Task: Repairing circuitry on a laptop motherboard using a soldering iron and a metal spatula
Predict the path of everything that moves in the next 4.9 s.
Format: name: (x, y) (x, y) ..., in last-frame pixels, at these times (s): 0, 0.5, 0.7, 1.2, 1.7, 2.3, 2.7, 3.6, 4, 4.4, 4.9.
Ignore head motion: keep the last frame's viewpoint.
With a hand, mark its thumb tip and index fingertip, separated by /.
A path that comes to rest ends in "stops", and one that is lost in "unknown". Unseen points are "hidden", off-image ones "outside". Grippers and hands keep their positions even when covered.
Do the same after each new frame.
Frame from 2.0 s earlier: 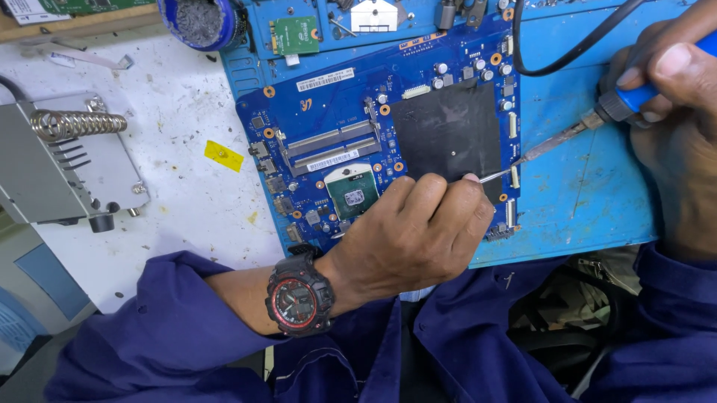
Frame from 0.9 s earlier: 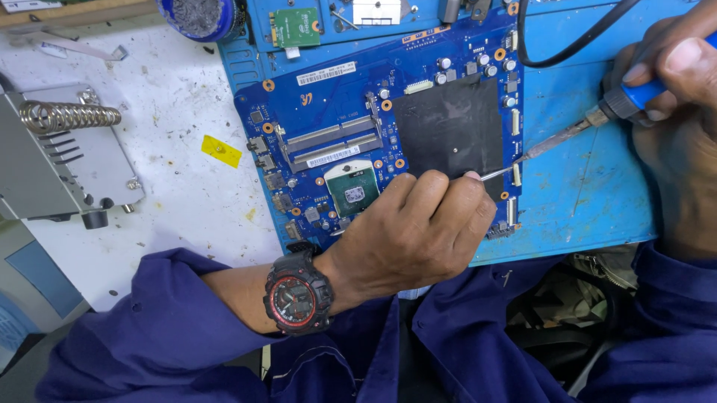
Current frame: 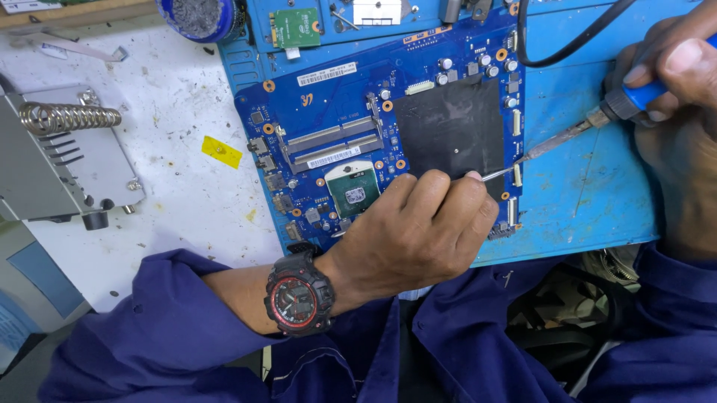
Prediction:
right hand: (663, 50)/(641, 76) (665, 53)/(641, 75) (664, 55)/(641, 77) (670, 64)/(664, 98) (662, 59)/(648, 75) (659, 58)/(653, 79) (660, 60)/(654, 81) (661, 61)/(644, 78) (661, 59)/(639, 80) stops

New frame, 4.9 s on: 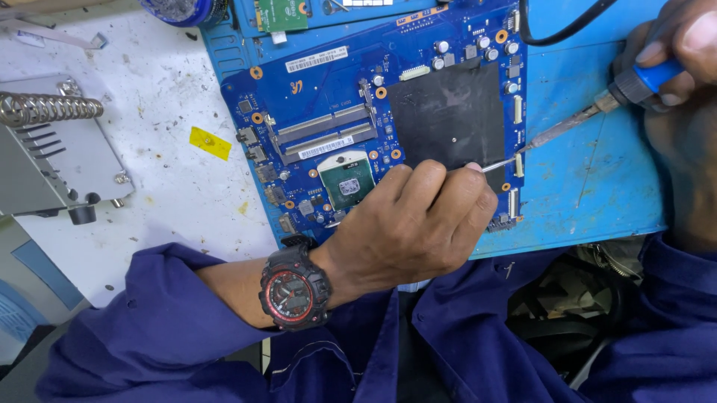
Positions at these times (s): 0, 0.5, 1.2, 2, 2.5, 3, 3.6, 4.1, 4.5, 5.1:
blue-handled soldering iron: (640, 83) (640, 82) (634, 83) (704, 82) (649, 196) (618, 199) (625, 202) (610, 210) (605, 207) (618, 205)
metal tweezers: (485, 169) (486, 169) (488, 174) (499, 182) (505, 179) (493, 170) (482, 172) stops
left hand: (478, 173)/(459, 203) (485, 177)/(460, 203) (495, 182)/(458, 210) (483, 179)/(460, 211) (491, 181)/(486, 180) (466, 178)/(479, 172) (465, 179)/(472, 174) stops
right hand: (678, 38)/(653, 56) (679, 36)/(653, 56) (672, 26)/(650, 56) outside (651, 185)/(668, 196) (621, 210)/(611, 179) (623, 211)/(617, 190) (600, 223)/(601, 203) (597, 220)/(597, 199) (615, 218)/(611, 190)

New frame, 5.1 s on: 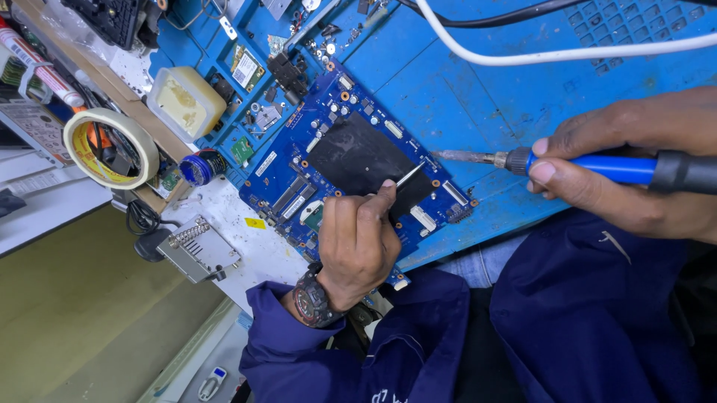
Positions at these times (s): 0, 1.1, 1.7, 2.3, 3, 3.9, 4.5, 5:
blue-handled soldering iron: (542, 163) (651, 135) (644, 136) (635, 131) (634, 136) (627, 134) (623, 133) (621, 128)
metal tweezers: (400, 181) (387, 122) (383, 90) (393, 79) (394, 103) (394, 117) (410, 127) (420, 142)
left hand: (387, 192)/(390, 190) (343, 108)/(377, 79) (380, 60)/(384, 39) (350, 49)/(407, 14) (410, 74)/(417, 82) (390, 99)/(420, 90) (413, 124)/(422, 113) (383, 130)/(438, 116)
right hand: (537, 179)/(533, 149) (604, 117)/(621, 130) (591, 122)/(609, 134) (588, 116)/(606, 129) (583, 122)/(605, 133) (584, 116)/(606, 128) (581, 116)/(600, 127) (579, 113)/(598, 124)

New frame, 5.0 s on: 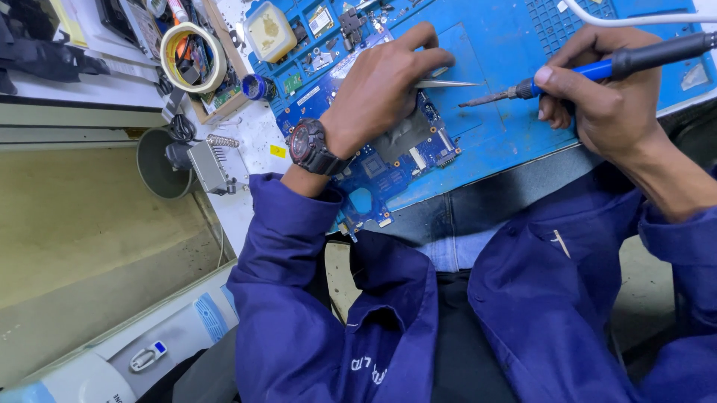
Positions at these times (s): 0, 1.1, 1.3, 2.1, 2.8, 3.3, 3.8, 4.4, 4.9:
blue-handled soldering iron: (558, 81) (527, 65) (528, 68) (523, 79) (530, 73) (529, 80) stops
metal tweezers: (428, 84) (380, 184) (372, 181) (374, 178) stops
left hand: (404, 71)/(445, 63) (406, 161)/(413, 151) (399, 161)/(408, 148) (397, 154)/(408, 145) (397, 153)/(408, 144) stops
right hand: (534, 67)/(545, 79) (513, 64)/(530, 61) (519, 64)/(532, 58) (514, 73)/(524, 70) (522, 66)/(534, 63) (521, 78)/(532, 70) (528, 76)/(538, 70) stops

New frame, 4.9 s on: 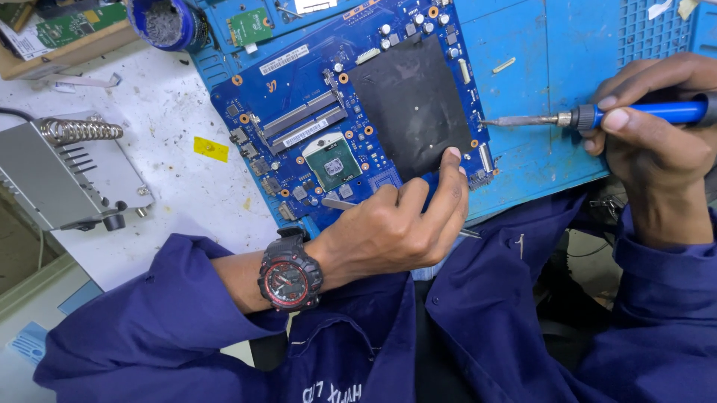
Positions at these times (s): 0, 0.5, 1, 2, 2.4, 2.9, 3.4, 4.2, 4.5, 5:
blue-handled soldering iron: (602, 116) (603, 117) (605, 117) (627, 109) (621, 111) (628, 110) (611, 125) (630, 121) (633, 118) (614, 121)
metal tweezers: (401, 219) (402, 219) (401, 220) (407, 219) (408, 216) (410, 216) (408, 214) (531, 246) (589, 283) (551, 222)
left hand: (448, 188)/(451, 176) (449, 189)/(451, 174) (450, 187)/(450, 174) (458, 195)/(461, 175) (463, 192)/(464, 172) (462, 191)/(463, 171) (464, 184)/(458, 169) (567, 244)/(553, 231) (617, 263)/(628, 259) (570, 234)/(571, 224)
right hand: (600, 110)/(607, 105) (602, 112)/(607, 106) (604, 110)/(611, 105) (633, 96)/(639, 92) (628, 97)/(639, 90) (637, 97)/(638, 90) (613, 112)/(620, 104) (629, 104)/(638, 104) (634, 102)/(641, 102) (618, 107)/(628, 99)

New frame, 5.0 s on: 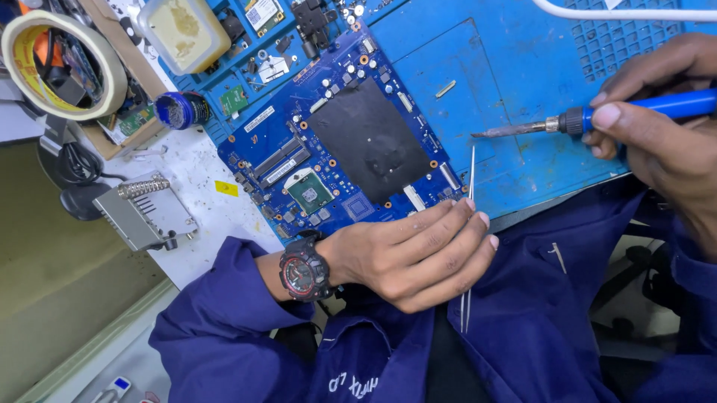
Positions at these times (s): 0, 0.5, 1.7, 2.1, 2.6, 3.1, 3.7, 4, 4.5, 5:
blue-handled soldering iron: (594, 118) (600, 129) (582, 119) (579, 123) (571, 124) (575, 120) (574, 124) (576, 121) (577, 121) (584, 116)
metal tweezers: (468, 237) (465, 222) (467, 251) (443, 222) (460, 235) (450, 227) (446, 225) stops
left hand: (486, 248)/(490, 239) (478, 237)/(485, 223) (481, 263)/(482, 261) (464, 213)/(473, 214) (481, 226)/(485, 198) (481, 216)/(488, 189) (476, 203)/(475, 177) (474, 196)/(475, 175) (475, 201)/(475, 176) (473, 193)/(474, 177)
right hand: (592, 103)/(609, 91) (604, 126)/(599, 136) (568, 108)/(582, 102) (567, 113)/(578, 105) (564, 114)/(578, 102) (570, 107)/(588, 101) (571, 109)/(585, 104) (573, 108)/(585, 106) (575, 109)/(587, 102) (590, 108)/(590, 101)

